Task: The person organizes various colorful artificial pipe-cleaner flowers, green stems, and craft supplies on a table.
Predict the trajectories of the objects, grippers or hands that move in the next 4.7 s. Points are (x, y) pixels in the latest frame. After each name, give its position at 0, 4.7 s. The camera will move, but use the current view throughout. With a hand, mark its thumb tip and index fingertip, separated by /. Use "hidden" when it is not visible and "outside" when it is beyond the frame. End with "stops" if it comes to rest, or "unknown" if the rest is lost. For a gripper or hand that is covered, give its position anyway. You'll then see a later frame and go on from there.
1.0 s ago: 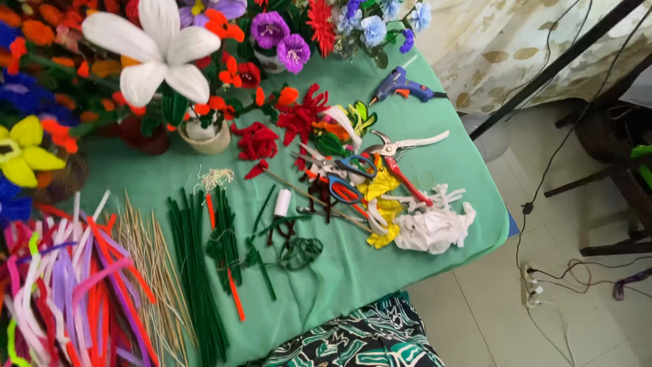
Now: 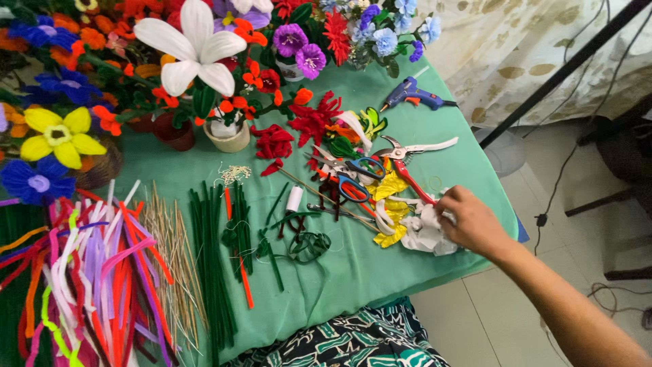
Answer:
left hand: (267, 359)/(271, 339) (256, 273)/(251, 260)

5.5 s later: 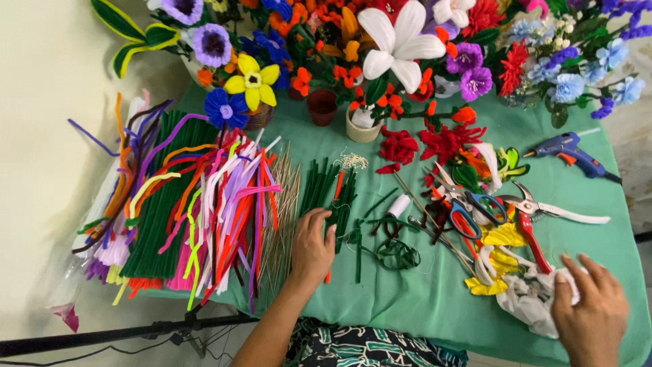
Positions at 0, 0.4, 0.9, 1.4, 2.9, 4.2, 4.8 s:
white thread spool: (399, 205) (399, 205) (399, 205) (399, 205) hidden (382, 158) (345, 122)
left hand: (333, 226)/(330, 214) (336, 213)/(336, 197) (343, 215)/(340, 201) (345, 242)/(339, 229) (435, 218)/(430, 217) (381, 168)/(377, 153) (344, 138)/(333, 117)
right hand: (557, 276)/(562, 257) (394, 242)/(387, 224) (358, 206)/(355, 212) (463, 226)/(457, 230) (449, 210)/(419, 211) (598, 268)/(593, 273) (426, 271)/(421, 261)

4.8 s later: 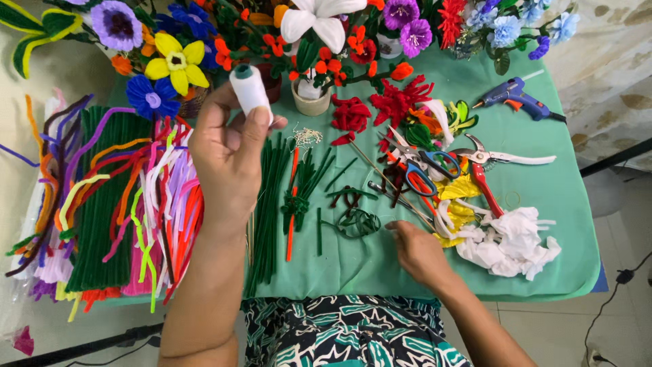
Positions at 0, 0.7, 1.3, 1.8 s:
white thread spool: (251, 92) (354, 165) hidden hidden
left hand: (264, 111)/(251, 89) (355, 174)/(349, 157) (370, 181)/(360, 175) (370, 171)/(363, 174)
right hand: (393, 236)/(387, 228) (421, 227)/(423, 228) (426, 213)/(425, 218) (431, 216)/(429, 221)

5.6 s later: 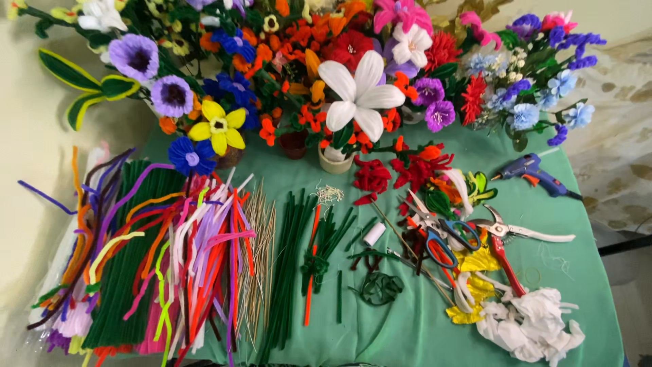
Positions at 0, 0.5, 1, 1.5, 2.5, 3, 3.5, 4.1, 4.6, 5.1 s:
bent dark green pipe-cleaner piece: (315, 265) (315, 265) (315, 265) (315, 265) (346, 261) (370, 266) (357, 275) (349, 278) (361, 275) (363, 271)

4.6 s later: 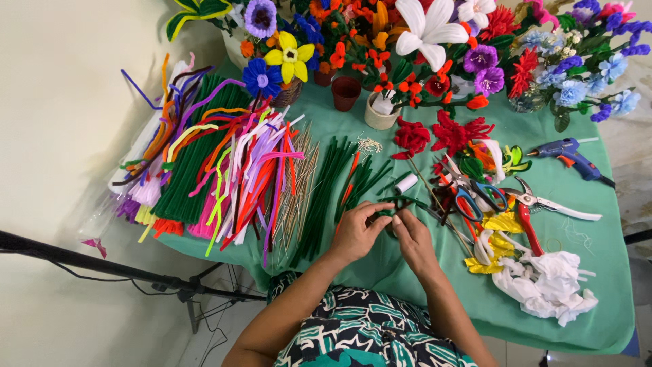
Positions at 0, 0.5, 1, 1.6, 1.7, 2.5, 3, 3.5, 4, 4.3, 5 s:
left hand: (390, 218)/(394, 207) (388, 222)/(394, 210) (336, 199)/(334, 190) (312, 191)/(312, 181) (310, 194)/(313, 192) (334, 201)/(314, 188) (333, 203)/(318, 192) (329, 200)/(317, 190) (337, 210)/(319, 187) (339, 213)/(322, 186) (183, 144)/(147, 139)
right hand: (396, 218)/(390, 226) (398, 216)/(393, 229) (414, 211)/(406, 219) (406, 213)/(399, 221) (406, 213)/(398, 221) (405, 216)/(401, 217) (404, 217)/(399, 215) (406, 219)/(403, 210) (401, 218)/(399, 212) stops

